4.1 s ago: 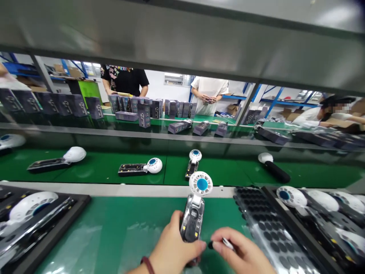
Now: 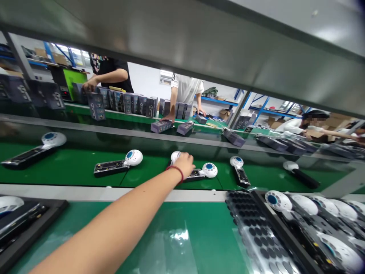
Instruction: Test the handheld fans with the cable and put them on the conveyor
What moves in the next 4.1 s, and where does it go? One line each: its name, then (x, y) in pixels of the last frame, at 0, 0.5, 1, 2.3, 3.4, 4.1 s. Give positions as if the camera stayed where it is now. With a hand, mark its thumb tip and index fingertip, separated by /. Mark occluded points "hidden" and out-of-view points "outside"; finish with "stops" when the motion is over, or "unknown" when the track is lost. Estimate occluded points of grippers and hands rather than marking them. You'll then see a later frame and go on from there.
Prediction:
black handheld fan with white head: (176, 161) (252, 175) stops
black handheld fan with white head: (201, 173) (203, 185) (181, 226) (188, 230) (178, 226) (181, 224)
white charging cable: hidden hidden (221, 252) (199, 236) (193, 238) (194, 237)
small black round cap: hidden hidden (203, 254) (187, 237) (178, 227) hidden
left hand: (192, 163)/(190, 159) (204, 180)/(206, 187) (190, 230)/(181, 214) (194, 260)/(186, 213) (179, 221)/(181, 210) (179, 215)/(181, 206)

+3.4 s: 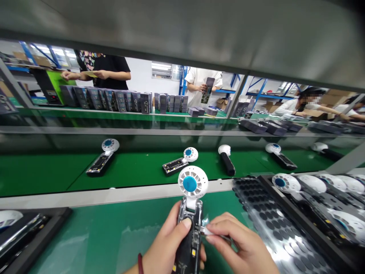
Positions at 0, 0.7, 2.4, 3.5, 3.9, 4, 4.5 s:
black handheld fan with white head: (190, 221) (193, 219) (265, 151) stops
black handheld fan with white head: (180, 162) (180, 162) (186, 215) (190, 218) (190, 219) (190, 219) (187, 228)
white charging cable: (206, 231) (207, 229) (227, 236) (205, 232) (205, 235) (206, 231) (219, 236)
small black round cap: hidden hidden (202, 238) (189, 226) (189, 227) (189, 226) hidden
left hand: (190, 215)/(190, 203) (189, 209)/(189, 199) (194, 245)/(180, 211) (198, 244)/(185, 214) (199, 245)/(185, 214) (198, 242)/(185, 214) (188, 224)/(184, 216)
right hand: (211, 234)/(208, 240) (210, 231)/(207, 235) (207, 235)/(206, 241) (198, 227)/(192, 230) (199, 227)/(192, 234) (196, 226)/(189, 225) (223, 219)/(210, 227)

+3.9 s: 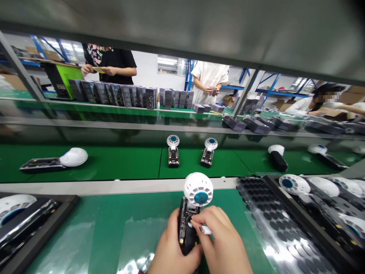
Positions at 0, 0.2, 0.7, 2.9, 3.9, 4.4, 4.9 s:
black handheld fan with white head: (192, 213) (192, 213) (188, 222) (178, 144) (199, 147) stops
black handheld fan with white head: (173, 151) (173, 151) (173, 151) (173, 151) (213, 167) (184, 205) (193, 211)
white charging cable: (206, 230) (207, 226) (221, 232) hidden hidden hidden (218, 235)
left hand: (199, 239)/(187, 209) (199, 236)/(187, 208) (189, 218)/(186, 210) (186, 148)/(183, 141) (213, 172)/(213, 181) (200, 221)/(186, 207) (201, 244)/(193, 213)
right hand: (201, 222)/(193, 228) (198, 220)/(190, 219) (225, 215)/(211, 223) unknown

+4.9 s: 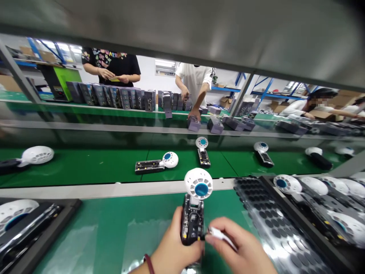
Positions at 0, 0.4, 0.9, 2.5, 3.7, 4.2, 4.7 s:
black handheld fan with white head: (194, 212) (197, 212) (198, 212) (196, 222) (233, 157) stops
black handheld fan with white head: (157, 164) (157, 164) (157, 164) (157, 164) (217, 164) (191, 170) (192, 212)
white charging cable: (217, 234) (208, 226) (207, 230) (209, 233) hidden hidden hidden
small black round cap: (203, 237) (197, 221) (196, 222) hidden hidden hidden hidden
left hand: (202, 243)/(193, 214) (202, 247)/(198, 219) (202, 246)/(198, 220) (194, 220)/(196, 214) (212, 162)/(208, 162) (198, 173)/(197, 178) (205, 233)/(191, 210)
right hand: (208, 235)/(206, 239) (210, 227)/(200, 228) (210, 230)/(200, 227) (212, 234)/(214, 254) unknown

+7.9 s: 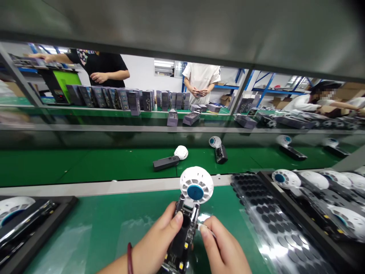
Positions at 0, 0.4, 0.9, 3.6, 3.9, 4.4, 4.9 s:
black handheld fan with white head: (187, 217) (185, 216) (184, 218) (172, 148) stops
black handheld fan with white head: (171, 159) (171, 159) (171, 159) (187, 200) (188, 204) (187, 212) (202, 223)
white charging cable: (201, 228) (199, 227) (198, 228) hidden (236, 222) (236, 225) (240, 215)
small black round cap: hidden hidden hidden hidden (213, 219) (208, 221) (212, 210)
left hand: (183, 212)/(191, 207) (185, 211)/(190, 210) (185, 212)/(190, 212) (180, 196)/(188, 187) (189, 209)/(196, 196) (197, 228)/(189, 197) (204, 255)/(194, 208)

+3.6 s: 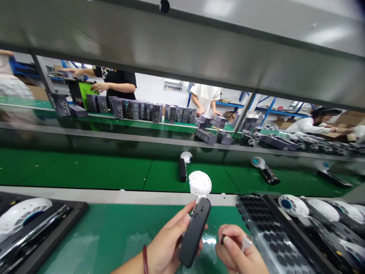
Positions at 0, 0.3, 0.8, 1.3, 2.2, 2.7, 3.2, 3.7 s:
black handheld fan with white head: (197, 217) (199, 222) (197, 230) (210, 244) (206, 241) (206, 242) (196, 239) (194, 235)
white charging cable: hidden (246, 246) (246, 249) (250, 239) (217, 262) (217, 258) (215, 242) (208, 246)
small black round cap: hidden (222, 240) (218, 241) (221, 231) (204, 253) (204, 252) hidden hidden
left hand: (189, 213)/(196, 204) (199, 227)/(204, 214) (206, 248)/(197, 214) outside/(201, 227) (209, 269)/(199, 223) (210, 268)/(200, 224) (196, 229)/(196, 222) (195, 228)/(197, 219)

